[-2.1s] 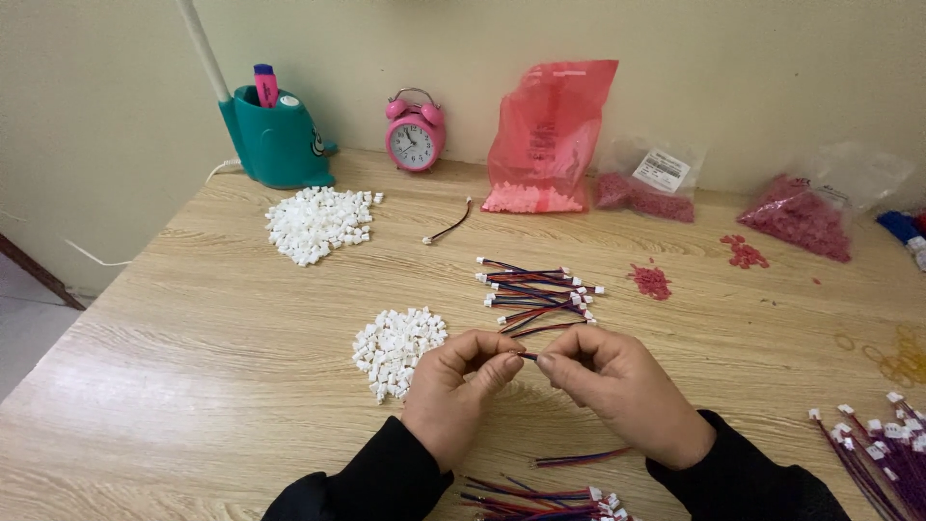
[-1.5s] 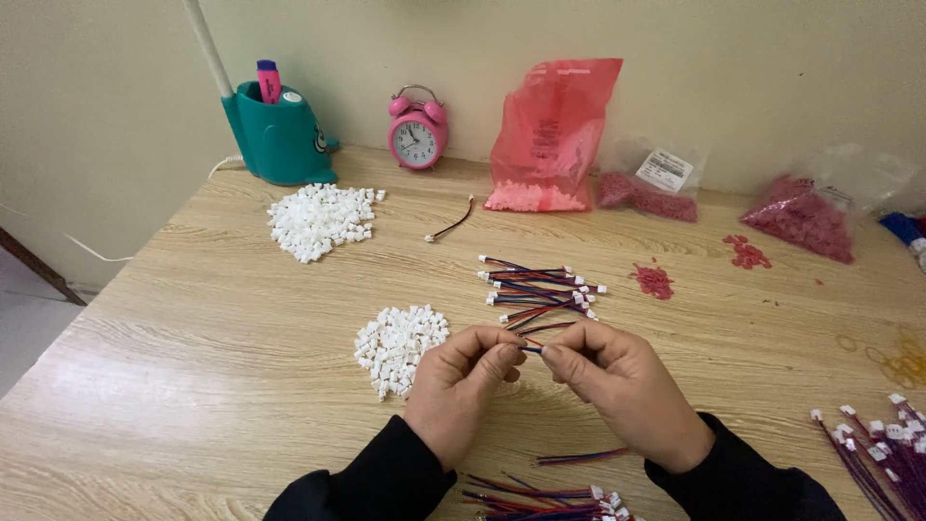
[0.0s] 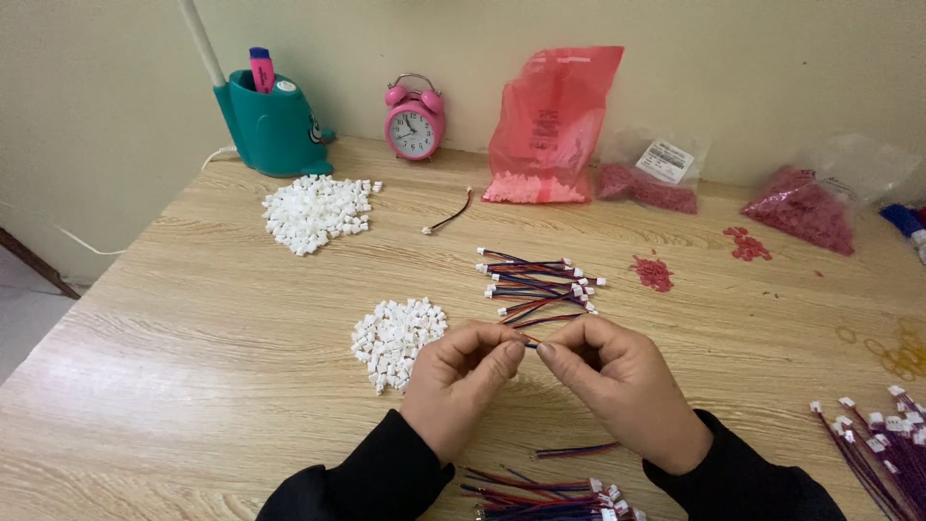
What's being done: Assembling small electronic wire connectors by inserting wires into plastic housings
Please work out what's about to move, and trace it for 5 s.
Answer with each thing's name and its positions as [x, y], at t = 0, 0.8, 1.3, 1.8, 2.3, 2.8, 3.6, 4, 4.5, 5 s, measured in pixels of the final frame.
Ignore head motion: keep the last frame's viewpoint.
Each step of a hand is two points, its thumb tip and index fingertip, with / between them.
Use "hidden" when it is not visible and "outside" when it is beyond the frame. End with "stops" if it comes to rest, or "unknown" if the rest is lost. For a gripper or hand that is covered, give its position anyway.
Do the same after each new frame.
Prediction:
short red, blue and black wire cable: [532, 344] [528, 356] [527, 353] [527, 358] [529, 358] [524, 355] [526, 354] [526, 360] [529, 361] [504, 402]
left hand: [517, 350]/[522, 347] [516, 352]/[521, 353] [514, 350]/[525, 354] [516, 354]/[518, 363] [516, 355]/[519, 363] [513, 354]/[515, 361] [517, 358]/[517, 362] [517, 355]/[517, 365] [527, 371]/[520, 358] [380, 376]/[384, 367]
right hand: [543, 351]/[546, 361] [533, 361]/[528, 372] [538, 356]/[538, 368] [536, 361]/[540, 377] [537, 362]/[543, 378] [533, 362]/[532, 374] [537, 360]/[535, 370] [535, 364]/[536, 376] [539, 373]/[539, 383] [513, 408]/[519, 422]

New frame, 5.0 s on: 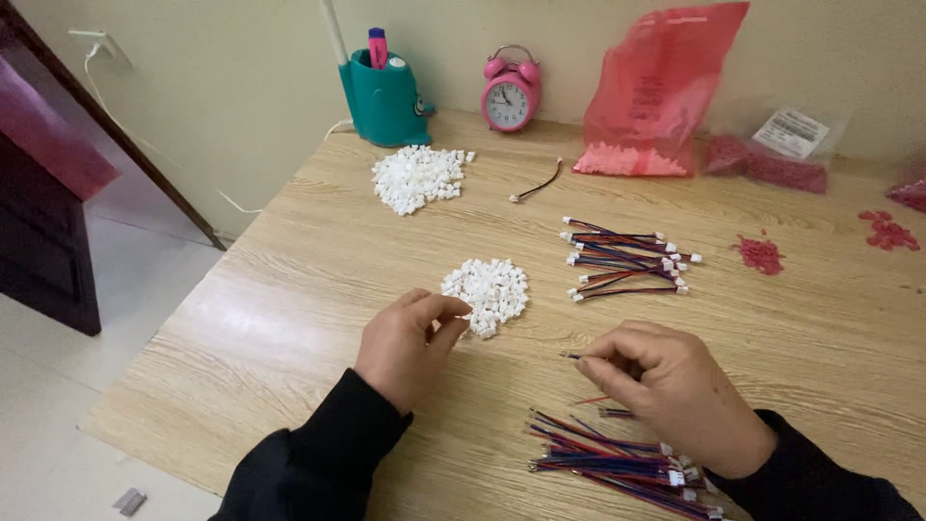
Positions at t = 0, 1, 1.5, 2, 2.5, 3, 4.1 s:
short red, blue and black wire cable: [576, 357] [579, 350] [606, 328] stops
left hand: [462, 322]/[466, 316] [537, 306]/[527, 312] [585, 299]/[583, 311] [582, 313]/[590, 316] [585, 316]/[593, 318] [583, 315]/[593, 319] [592, 325]/[598, 329]
right hand: [585, 364]/[589, 377] [588, 355]/[594, 368] [616, 334]/[620, 347] [614, 335]/[626, 350] [615, 333]/[623, 350] [615, 334]/[629, 353] [614, 334]/[622, 350]

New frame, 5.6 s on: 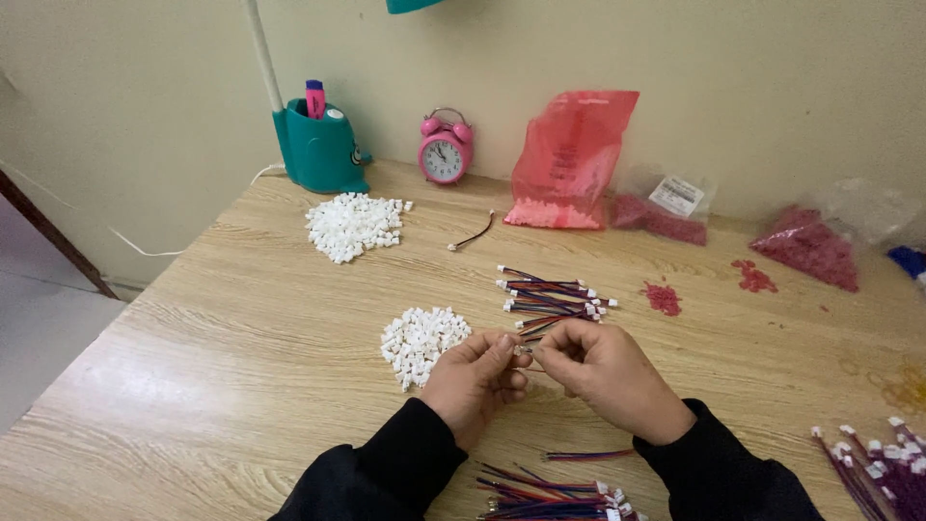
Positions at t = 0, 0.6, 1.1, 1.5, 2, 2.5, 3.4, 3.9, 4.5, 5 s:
left hand: [511, 340]/[516, 343] [512, 343]/[519, 346] [513, 351]/[524, 341] [514, 357]/[522, 349] [517, 359]/[526, 350] [517, 359]/[525, 351] [519, 350]/[523, 355] [517, 351]/[517, 359] [506, 346]/[512, 342] [506, 348]/[514, 343]

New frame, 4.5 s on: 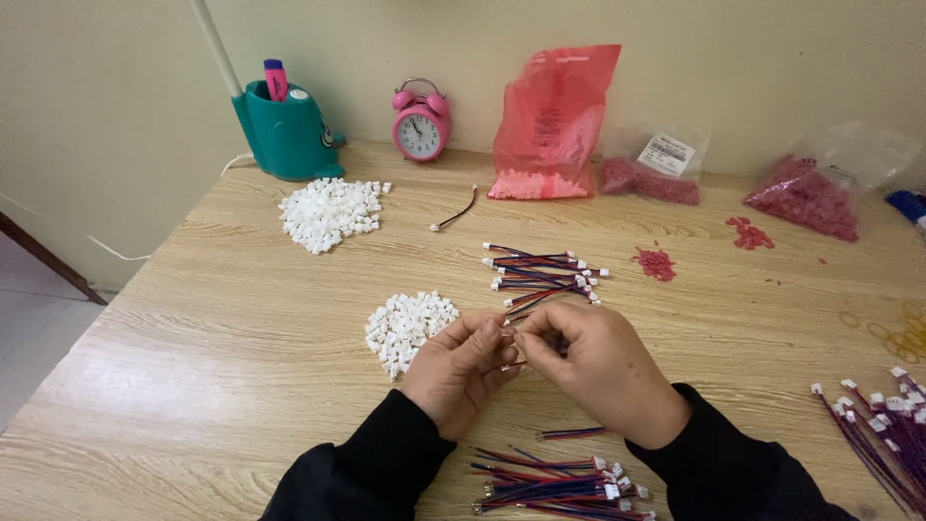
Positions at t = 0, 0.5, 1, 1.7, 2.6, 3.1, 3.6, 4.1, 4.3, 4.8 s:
short red, blue and black wire cable: [515, 342] [518, 340] [518, 337] [518, 338] [516, 326] [519, 327] [522, 326] [551, 337] stops
right hand: [521, 339]/[526, 349] [527, 336]/[533, 345] [530, 334]/[535, 345] [522, 341]/[529, 345] [514, 346]/[515, 347] [528, 327]/[531, 335] [532, 316]/[537, 330] [528, 335]/[532, 348] stops

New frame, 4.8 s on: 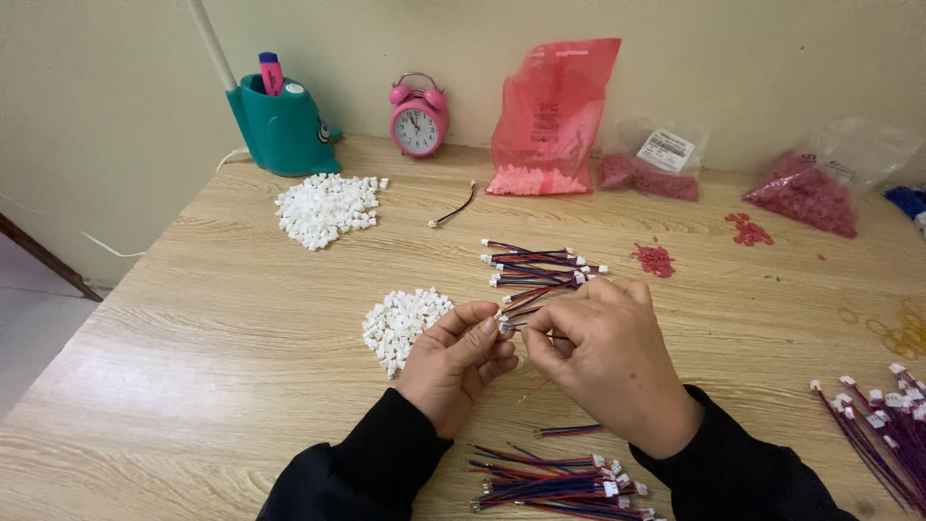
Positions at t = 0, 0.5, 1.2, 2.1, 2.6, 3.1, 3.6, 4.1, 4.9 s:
short red, blue and black wire cable: [553, 337] [548, 337] [516, 336] [509, 326] [506, 322] [503, 317] [509, 322] [508, 322] [543, 320]
right hand: [531, 328]/[537, 345] [527, 330]/[535, 342] [522, 333]/[527, 342] [518, 333]/[526, 345] [514, 330]/[506, 318] [508, 340]/[505, 338] [521, 329]/[529, 336] [517, 324]/[528, 340] [573, 326]/[563, 316]

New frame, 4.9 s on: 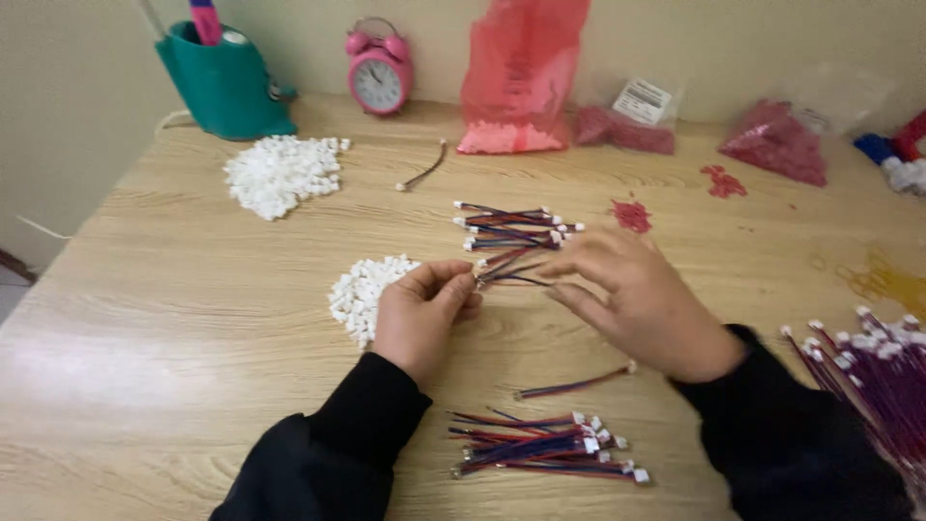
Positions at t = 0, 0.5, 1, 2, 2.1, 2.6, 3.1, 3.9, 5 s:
short red, blue and black wire cable: [518, 279] [544, 275] stops
short red, blue and black wire cable: [577, 385] [583, 342] [562, 335] [513, 296] [513, 296] [510, 294] [514, 302] [516, 303] [519, 310]
left hand: [470, 278]/[467, 270] [519, 309]/[525, 280] [558, 344]/[551, 325] [500, 308]/[498, 292] [499, 306]/[497, 303] [491, 296]/[493, 308] [509, 301]/[506, 312] [434, 305]/[432, 290] [486, 298]/[498, 293]
right hand: [550, 285]/[539, 275] [624, 362]/[629, 353] [565, 347]/[569, 338] [527, 300]/[537, 317] [526, 303]/[533, 316] [525, 295]/[527, 311] [531, 306]/[521, 311] [524, 303]/[531, 318] [522, 311]/[533, 326]

